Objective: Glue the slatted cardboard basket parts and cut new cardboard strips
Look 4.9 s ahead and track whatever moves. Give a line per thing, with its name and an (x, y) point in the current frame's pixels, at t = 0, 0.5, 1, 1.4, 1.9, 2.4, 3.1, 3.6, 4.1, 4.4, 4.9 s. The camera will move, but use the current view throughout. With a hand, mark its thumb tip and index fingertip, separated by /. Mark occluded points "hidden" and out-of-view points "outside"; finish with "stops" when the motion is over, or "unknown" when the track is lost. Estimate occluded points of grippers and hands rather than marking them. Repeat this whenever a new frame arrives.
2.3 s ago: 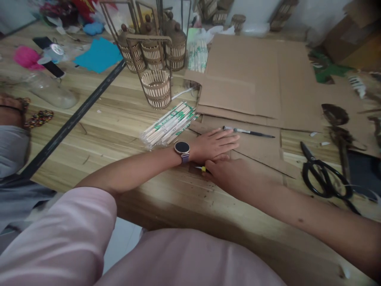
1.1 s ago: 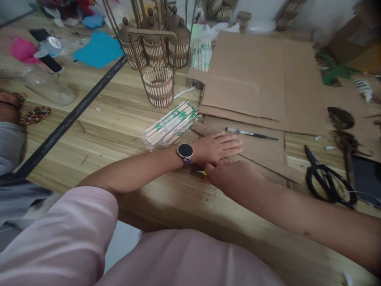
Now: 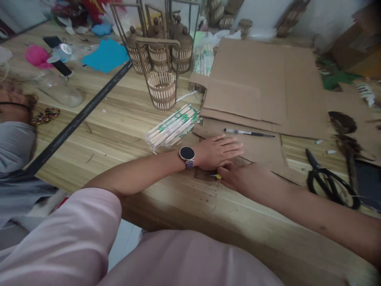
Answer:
yellow and black utility knife: (220, 177) (210, 176) (208, 176) (216, 178) (268, 142) (275, 145) stops
small rectangular cardboard sheet: (243, 161) (243, 161) (243, 161) (243, 161) (243, 161) (243, 161) (254, 167) (261, 166) (263, 163) (263, 164) (260, 165)
left hand: (230, 163)/(241, 153) (231, 162)/(241, 152) (229, 161)/(241, 153) (231, 163)/(241, 153) (230, 161)/(230, 157) (225, 153)/(229, 146) (198, 156)/(202, 148) (191, 159)/(202, 153) (209, 164)/(222, 163) (206, 162)/(221, 163) (208, 166)/(220, 165)
right hand: (226, 173)/(228, 174) (218, 175)/(221, 177) (228, 172)/(221, 177) (226, 173)/(225, 175) (259, 147)/(262, 140) (275, 178)/(271, 176) (298, 192)/(291, 184) (304, 196)/(285, 177) (301, 197)/(279, 179) (287, 199)/(278, 176) (291, 197)/(280, 174)

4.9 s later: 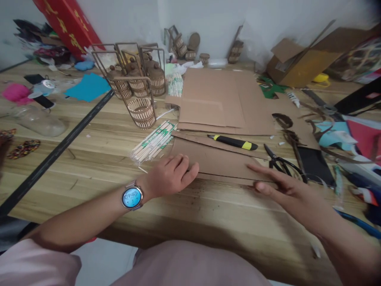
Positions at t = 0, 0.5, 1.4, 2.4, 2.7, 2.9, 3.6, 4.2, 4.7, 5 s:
yellow and black utility knife: (233, 142) (233, 142) (233, 142) (233, 142) (233, 142) (233, 142) (249, 167) (253, 199) (301, 217) (296, 218)
small rectangular cardboard sheet: (213, 160) (212, 164) (212, 166) (209, 170) (207, 173) (208, 172) (206, 172) (210, 170) stops
left hand: (186, 171)/(196, 168) (193, 185)/(190, 160) (174, 179)/(177, 166) (171, 185)/(178, 182) (168, 191)/(179, 185) (168, 193)/(179, 186) (166, 193)/(179, 187) (167, 193)/(179, 186) (186, 190)/(178, 189) (195, 194)/(183, 185)

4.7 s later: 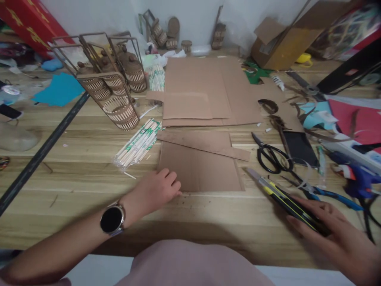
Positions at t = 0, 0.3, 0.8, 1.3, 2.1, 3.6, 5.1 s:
yellow and black utility knife: (287, 202) (282, 204) (276, 200) (269, 204) (269, 205) (259, 210) (217, 208)
left hand: (177, 189)/(168, 190) (185, 192)/(173, 185) (191, 191)/(202, 184) (199, 192)/(211, 186) (202, 185)/(213, 180) (199, 175)/(210, 172) (199, 173)/(211, 170)
right hand: (287, 212)/(284, 198) (287, 213)/(279, 194) (283, 208)/(272, 190) (269, 211)/(261, 190) (266, 210)/(261, 189) (258, 216)/(255, 196) (219, 217)/(217, 195)

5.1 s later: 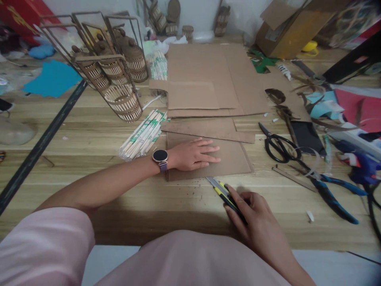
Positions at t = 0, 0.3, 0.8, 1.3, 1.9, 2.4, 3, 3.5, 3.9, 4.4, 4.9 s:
yellow and black utility knife: (227, 198) (224, 198) (214, 202) (205, 196) (215, 195) (208, 196) (204, 198) (201, 200) (203, 196) (204, 205) (227, 200)
small rectangular cardboard sheet: (207, 157) (208, 158) (208, 158) (208, 158) (212, 154) (213, 154) (215, 153) (215, 153) (215, 153) (215, 153) (211, 143)
left hand: (208, 164)/(218, 161) (208, 164)/(218, 161) (208, 164)/(219, 161) (208, 164)/(220, 161) (201, 161)/(210, 153) (202, 159)/(212, 150) unknown
right hand: (229, 206)/(226, 185) (226, 205)/(222, 185) (220, 206)/(215, 187) (215, 202)/(207, 184) (222, 202)/(217, 182) (217, 204)/(211, 184) (215, 205)/(209, 185) (214, 204)/(205, 185) (215, 198)/(203, 182) (216, 204)/(202, 189) (236, 182)/(226, 175)

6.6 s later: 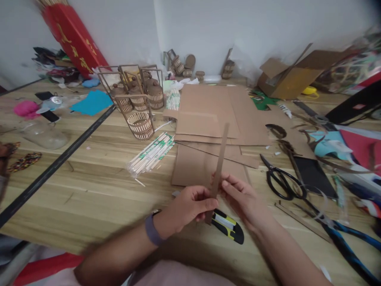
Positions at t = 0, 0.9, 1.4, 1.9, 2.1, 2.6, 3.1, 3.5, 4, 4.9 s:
narrow cardboard strip: (218, 172) (191, 159) (187, 162) (184, 161) (190, 155) (199, 164) (185, 155) (183, 159) (184, 160) (188, 160)
left hand: (227, 202)/(214, 207) (206, 186)/(200, 187) (206, 187)/(200, 189) (206, 186)/(193, 192) (207, 189)/(198, 192) (212, 197)/(201, 195) (209, 192)/(202, 191) (208, 189)/(202, 188) (208, 190)/(202, 188) (210, 193)/(208, 189)
right hand: (220, 181)/(214, 179) (207, 200)/(202, 202) (207, 200)/(201, 199) (207, 203)/(202, 202) (210, 199)/(206, 202) (206, 191)/(207, 200) (204, 200)/(202, 205) (208, 200)/(203, 202) (209, 200)/(205, 204) (210, 201)/(209, 209)

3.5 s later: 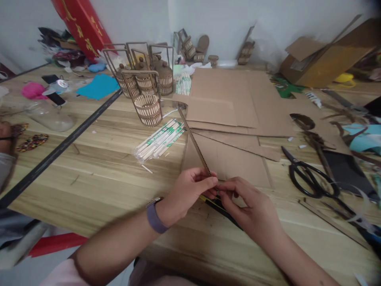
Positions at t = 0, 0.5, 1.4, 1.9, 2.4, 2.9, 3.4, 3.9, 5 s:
narrow cardboard strip: (196, 145) (197, 146) (202, 146) (201, 150) (201, 147) (202, 147) (206, 147) (212, 152) (217, 151)
left hand: (226, 179)/(217, 178) (227, 179)/(216, 178) (231, 183)/(223, 180) (229, 191)/(224, 189) (220, 196)/(224, 187) (220, 198)/(225, 190) (217, 201)/(225, 197) (219, 198)/(224, 200) (228, 194)/(223, 187)
right hand: (223, 191)/(218, 193) (224, 191)/(220, 195) (227, 193)/(225, 201) (228, 189)/(227, 195) (222, 191)/(221, 198) (222, 193)/(220, 200) (220, 194)/(218, 201) (226, 192)/(225, 200) (229, 187)/(229, 193)

